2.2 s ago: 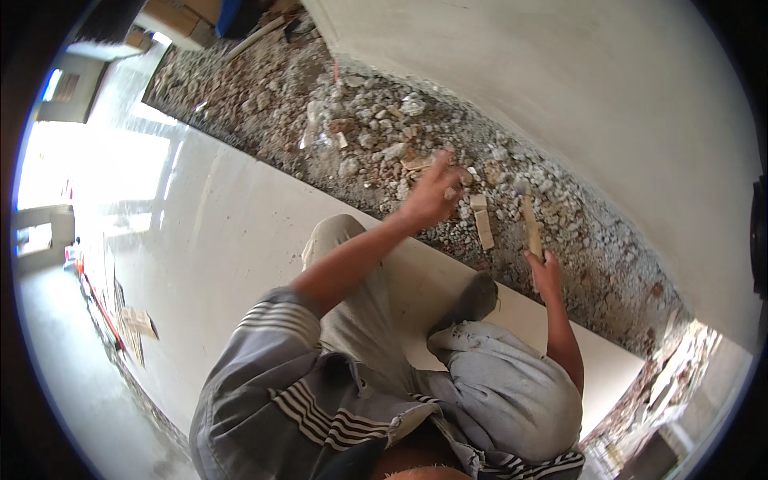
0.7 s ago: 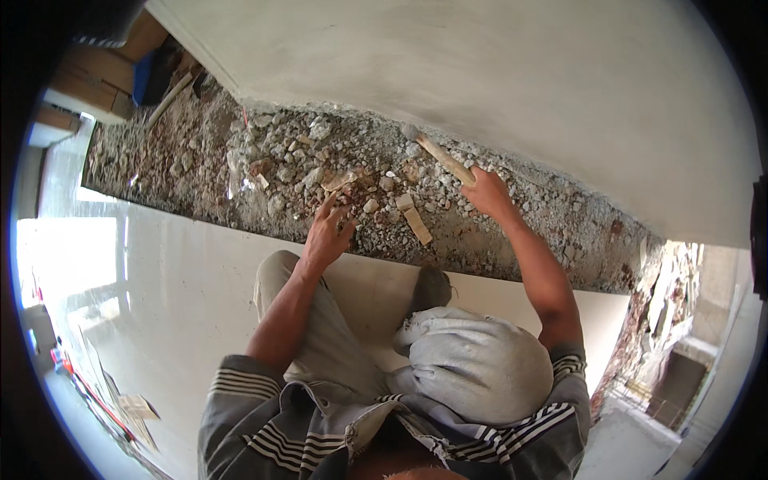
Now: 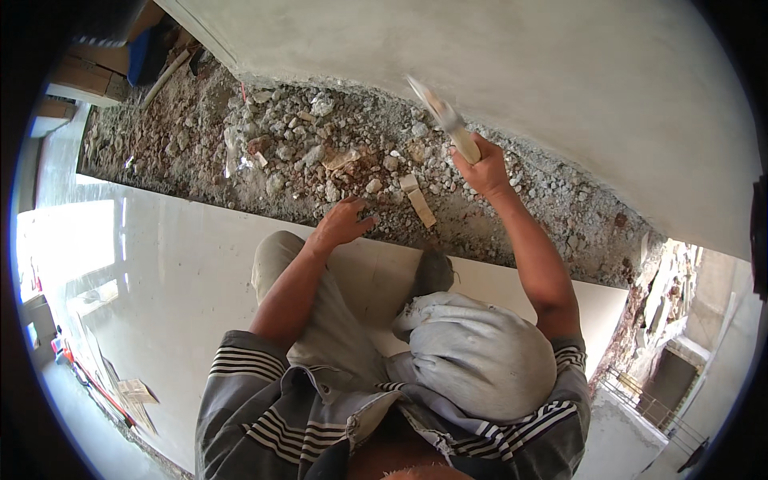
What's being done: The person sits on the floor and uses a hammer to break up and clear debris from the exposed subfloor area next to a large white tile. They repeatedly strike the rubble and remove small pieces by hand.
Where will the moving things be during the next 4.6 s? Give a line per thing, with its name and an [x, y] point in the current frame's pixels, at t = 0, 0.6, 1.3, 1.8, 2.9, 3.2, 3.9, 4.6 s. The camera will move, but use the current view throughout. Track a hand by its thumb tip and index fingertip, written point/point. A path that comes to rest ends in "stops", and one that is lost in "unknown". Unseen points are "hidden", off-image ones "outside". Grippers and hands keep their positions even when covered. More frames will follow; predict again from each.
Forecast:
wooden-handled hammer: [454, 126] [446, 133] [447, 137] [457, 128] [463, 166] [462, 143] [449, 142] [428, 132]
left hand: [375, 220]/[366, 205] [375, 217]/[364, 205] [374, 208]/[362, 202] [376, 208]/[366, 201] [377, 211]/[367, 205] [370, 203]/[360, 195] stops
right hand: [458, 155]/[462, 142] [470, 155]/[473, 147] [466, 171]/[474, 164] [477, 164]/[482, 159] [499, 169]/[497, 155] [498, 171]/[499, 158] [488, 156]/[490, 150] [469, 158]/[470, 152]

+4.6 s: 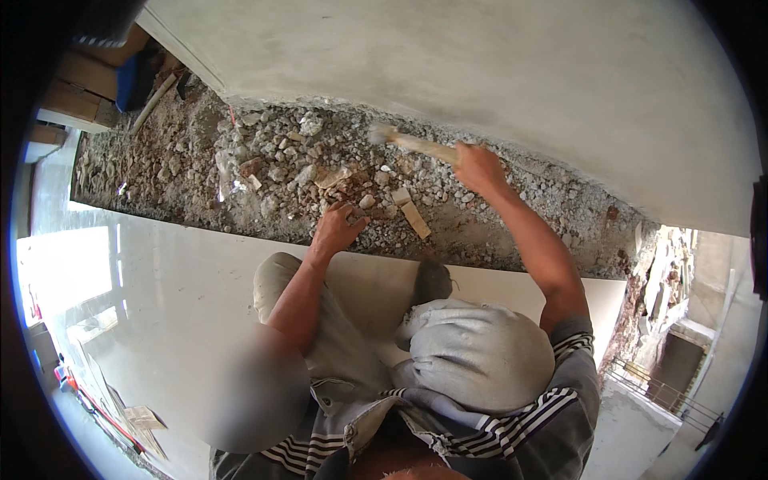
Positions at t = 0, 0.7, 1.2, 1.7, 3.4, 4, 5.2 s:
wooden-handled hammer: [416, 144] [390, 171] [389, 150] [403, 134] [410, 175] [459, 150] [466, 203]
left hand: [367, 221]/[355, 212] [367, 224]/[358, 215] [367, 223]/[357, 214] [367, 224]/[356, 214] [370, 230]/[357, 217] [370, 227]/[355, 214] [252, 311]/[237, 319]
right hand: [459, 167]/[459, 162] [436, 156]/[432, 147] [433, 154]/[429, 145] [434, 148]/[433, 144] [459, 160]/[456, 153] [493, 172]/[491, 165] [483, 231]/[488, 207]

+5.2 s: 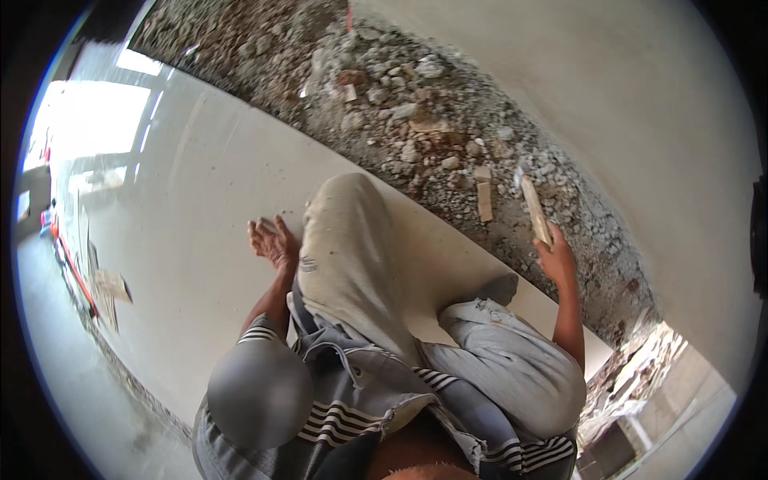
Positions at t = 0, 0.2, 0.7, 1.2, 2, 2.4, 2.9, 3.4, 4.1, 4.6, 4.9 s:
wooden-handled hammer: [534, 209] [534, 208] [535, 206] [531, 207] [579, 188] [561, 203] [558, 204] [568, 190] [556, 175] [560, 171] [575, 185]
left hand: [279, 217]/[259, 220] [280, 220]/[259, 221] [279, 215]/[256, 214] [273, 208]/[251, 210] [359, 226]/[329, 228] stops
right hand: [538, 241]/[550, 222] [538, 244]/[550, 224] [552, 239]/[558, 222] [543, 240]/[551, 223] [588, 221]/[594, 215] [578, 216]/[580, 204] [581, 212]/[581, 202] [584, 213]/[585, 205] [577, 215]/[578, 205] [577, 212]/[578, 203] [586, 217]/[586, 209]

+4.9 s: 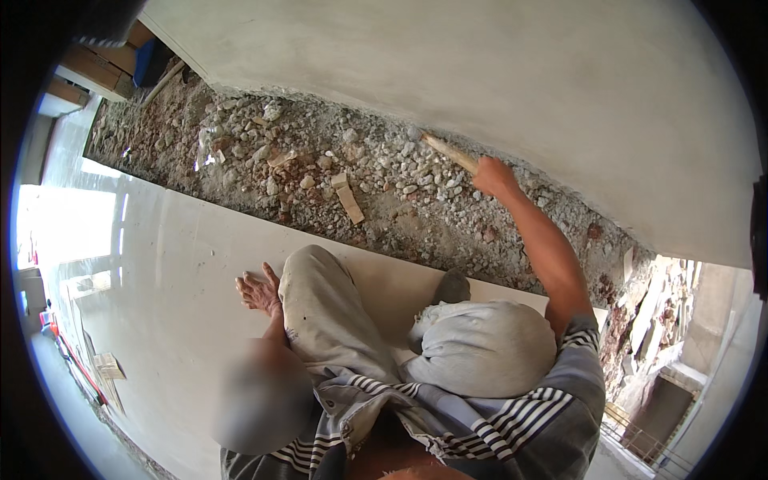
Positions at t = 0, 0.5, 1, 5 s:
wooden-handled hammer: [450, 151] [446, 149] [443, 154] [423, 158]
right hand: [476, 178]/[477, 170] [474, 175]/[477, 168] [461, 190]/[470, 186] [470, 177]/[469, 170]

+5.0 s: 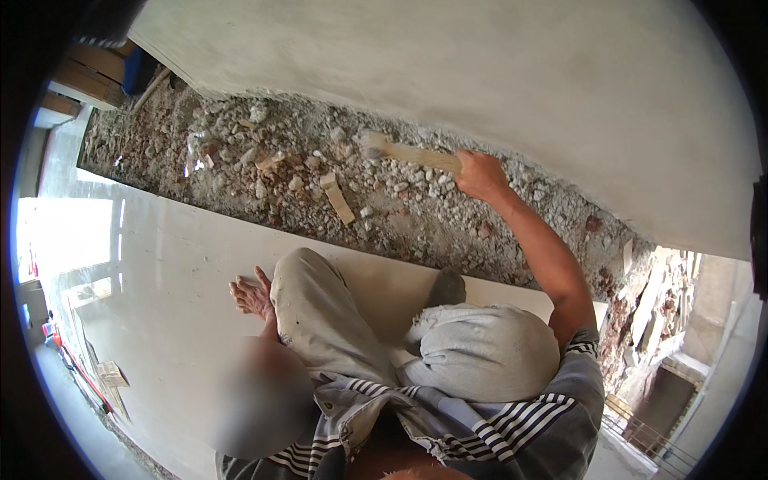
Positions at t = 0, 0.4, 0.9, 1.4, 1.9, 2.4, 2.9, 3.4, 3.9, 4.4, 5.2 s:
wooden-handled hammer: [413, 155] [430, 148] [422, 152] [413, 147] [447, 141] [468, 132] [443, 181] [458, 168] [460, 159] [519, 109] [437, 151]
right hand: [462, 172]/[461, 165] [473, 170]/[470, 162] [462, 179]/[461, 172] [456, 172]/[456, 162] [467, 176]/[469, 164] [468, 175]/[474, 162] [444, 215]/[447, 216] [464, 204]/[473, 200] [472, 187]/[478, 182] [478, 157]/[481, 159] [439, 196]/[448, 194]

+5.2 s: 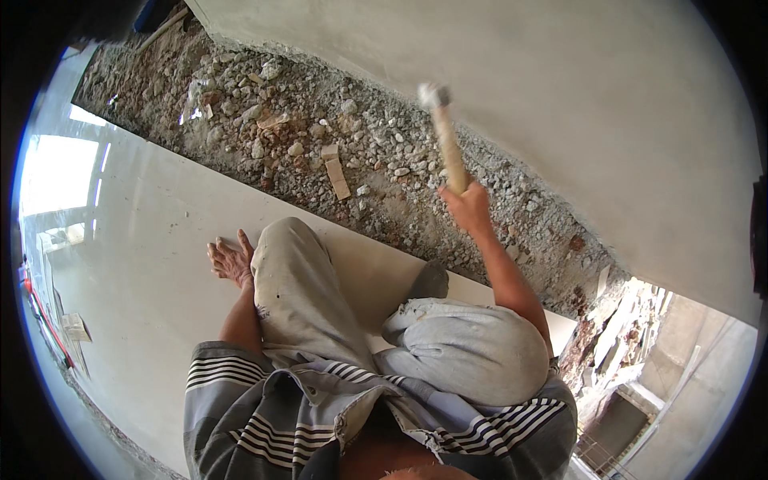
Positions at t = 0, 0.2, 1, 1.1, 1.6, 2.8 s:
wooden-handled hammer: [448, 144] [585, 165] [455, 157] [490, 139] [433, 172] [434, 184]
right hand: [442, 188]/[450, 187] [497, 158]/[500, 154] [433, 198]/[436, 202] [455, 184]/[459, 186] [439, 210]/[450, 209] [442, 217]/[454, 215]

